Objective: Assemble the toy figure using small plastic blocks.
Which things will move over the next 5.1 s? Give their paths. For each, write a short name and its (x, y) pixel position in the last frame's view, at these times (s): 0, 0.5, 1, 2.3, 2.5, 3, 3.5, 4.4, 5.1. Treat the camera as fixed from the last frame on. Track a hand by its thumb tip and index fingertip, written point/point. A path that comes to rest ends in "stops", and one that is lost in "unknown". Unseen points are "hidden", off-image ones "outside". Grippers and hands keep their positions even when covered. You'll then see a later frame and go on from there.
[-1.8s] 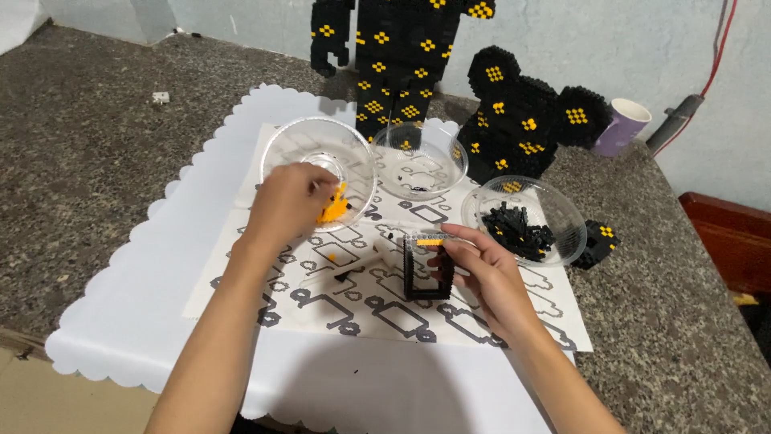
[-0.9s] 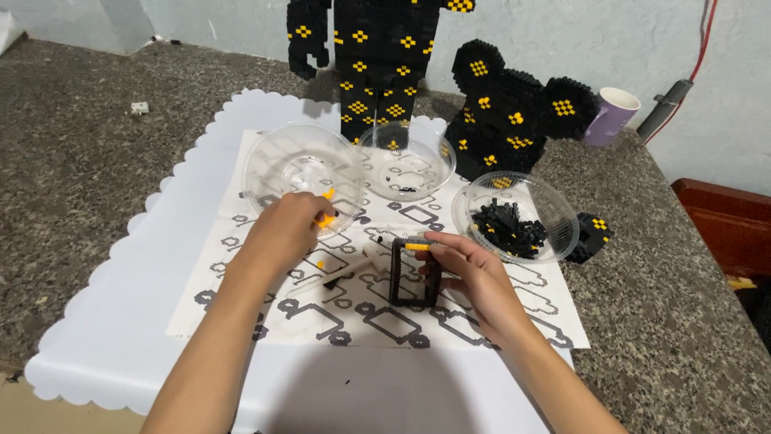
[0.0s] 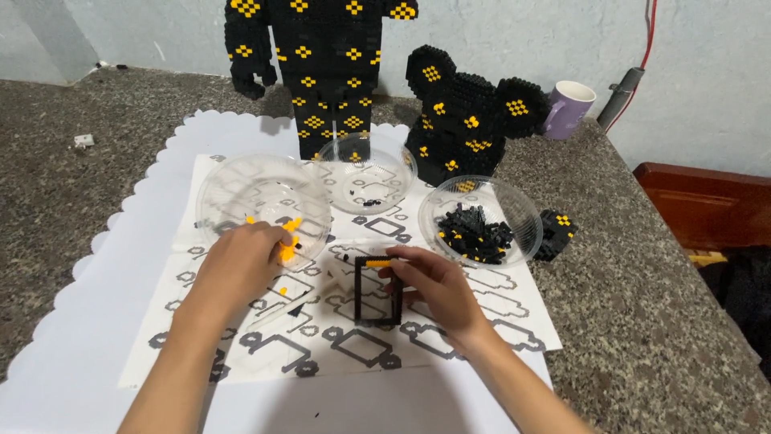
black block frame with yellow bar: (377, 289) (355, 336) (394, 292) (360, 299) (357, 298) (371, 253) stops
clear plastic bowl of yellow blocks: (264, 213) (257, 255) (278, 213) (264, 214) stops
left hand: (270, 266)/(281, 249) (274, 295)/(283, 291) (316, 234)/(319, 232) (361, 275)/(367, 272) (357, 271)/(365, 268) (368, 271)/(372, 259) (383, 275)/(388, 270) (384, 278)/(379, 285) (380, 275)/(382, 269)
right hand: (391, 267)/(384, 252) (379, 310)/(373, 297) (422, 270)/(412, 261) (376, 317)/(370, 273) (383, 304)/(375, 266) (393, 290)/(402, 243) (415, 277)/(408, 245) (409, 279)/(410, 240) (407, 279)/(408, 239)

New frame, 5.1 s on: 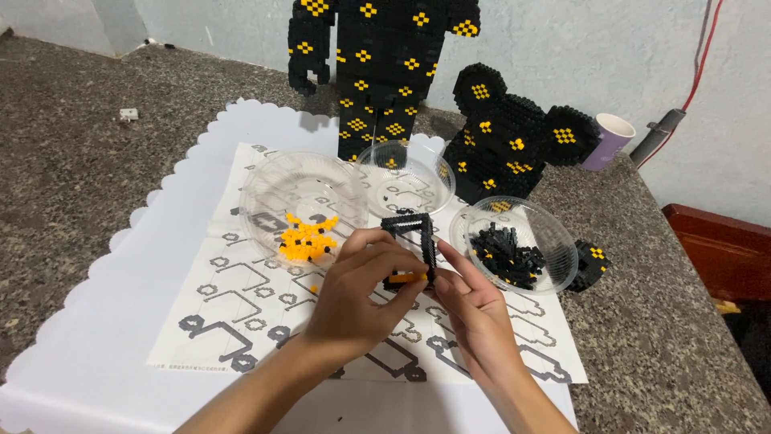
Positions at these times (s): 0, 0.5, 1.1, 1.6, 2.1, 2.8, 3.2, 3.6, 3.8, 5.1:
left hand: (422, 275)/(425, 270) (430, 275)/(430, 275) (426, 268)/(419, 281) (408, 256)/(417, 250) (423, 269)/(429, 273) (427, 276)/(428, 283) (431, 278)/(429, 282) (429, 269)/(436, 275) (428, 271)/(431, 272) (427, 277)/(427, 281)
right hand: (439, 283)/(438, 244) (449, 280)/(446, 239) (455, 278)/(450, 233) (455, 281)/(453, 233) (449, 281)/(449, 237) stops

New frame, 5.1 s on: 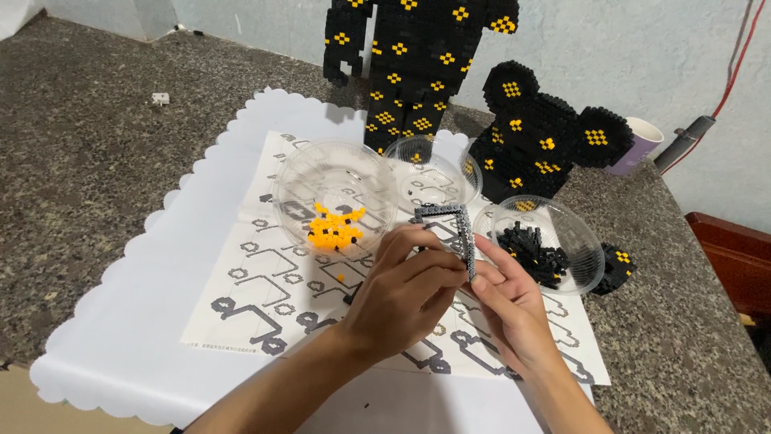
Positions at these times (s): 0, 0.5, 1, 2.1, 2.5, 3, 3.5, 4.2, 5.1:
left hand: (462, 275)/(464, 278) (464, 275)/(463, 278) (462, 275)/(463, 279) (461, 274)/(465, 274) (454, 271)/(463, 266) (453, 268)/(462, 267) (452, 267)/(463, 263) (461, 267)/(462, 270) (460, 268)/(462, 269)

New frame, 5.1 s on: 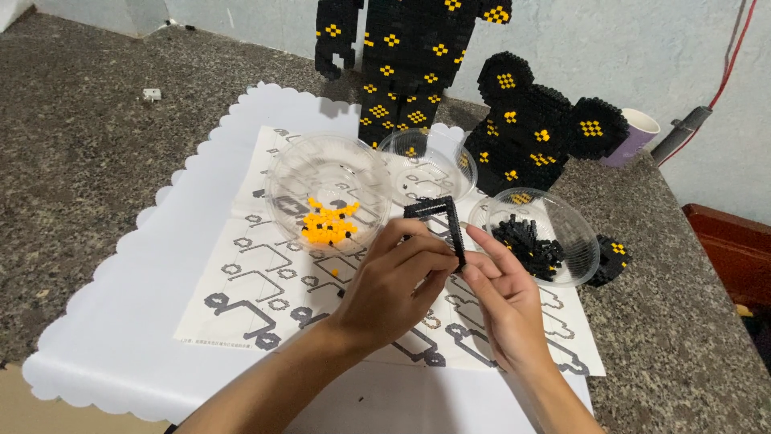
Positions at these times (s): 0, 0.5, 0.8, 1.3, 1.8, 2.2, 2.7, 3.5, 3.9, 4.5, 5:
black block frame with yellow bar: (435, 235) (444, 231) (445, 230) (444, 230) (440, 233) (446, 245) (443, 247) (445, 267) stops
left hand: (454, 262)/(456, 263) (463, 268)/(464, 267) (467, 268)/(465, 267) (468, 266)/(465, 267) (465, 261)/(463, 260) (457, 264)/(461, 248) (454, 260)/(463, 255) (450, 250)/(445, 266) (450, 256)/(447, 261) stops

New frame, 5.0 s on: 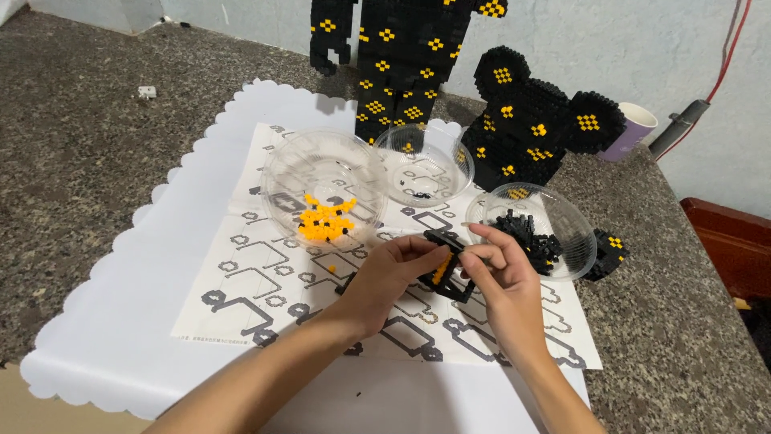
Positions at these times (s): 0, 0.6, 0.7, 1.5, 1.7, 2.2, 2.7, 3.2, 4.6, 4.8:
black block frame with yellow bar: (446, 265) (446, 260) (445, 260) (440, 261) (442, 260) (447, 263) (447, 266) (449, 264) (449, 253) (447, 247)
left hand: (447, 251)/(443, 253) (447, 254)/(447, 250) (446, 254)/(447, 252) (444, 254)/(439, 256) (445, 254)/(444, 255) (447, 258)/(450, 256) (446, 262)/(448, 257) (447, 258)/(450, 255) (446, 261)/(454, 253) (445, 248)/(447, 237)

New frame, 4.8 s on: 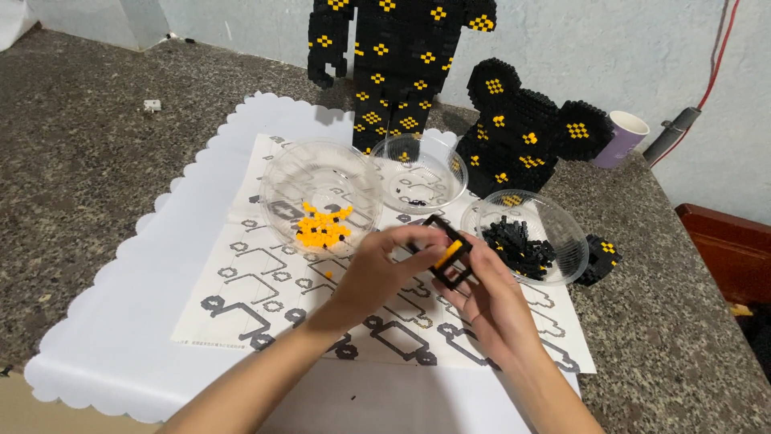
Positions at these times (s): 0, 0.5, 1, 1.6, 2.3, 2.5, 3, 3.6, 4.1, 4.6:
black block frame with yellow bar: (443, 252) (443, 237) (434, 236) (434, 252) (432, 259) (430, 259) (424, 266) (417, 270) (417, 275) (432, 251)
left hand: (441, 253)/(443, 242) (446, 265)/(418, 193) (426, 247)/(423, 189) (428, 272)/(434, 215) (431, 259)/(449, 241) (431, 263)/(450, 239) (326, 214)/(340, 214) (358, 226)/(363, 225) (424, 253)/(432, 251) (434, 269)/(443, 265)
right hand: (471, 253)/(458, 240) (468, 252)/(460, 227) (455, 264)/(467, 226) (438, 279)/(458, 220) (434, 283)/(448, 232) (433, 286)/(448, 234) (434, 289)/(441, 233) (425, 304)/(436, 236) (423, 306)/(430, 239) (436, 295)/(448, 237)

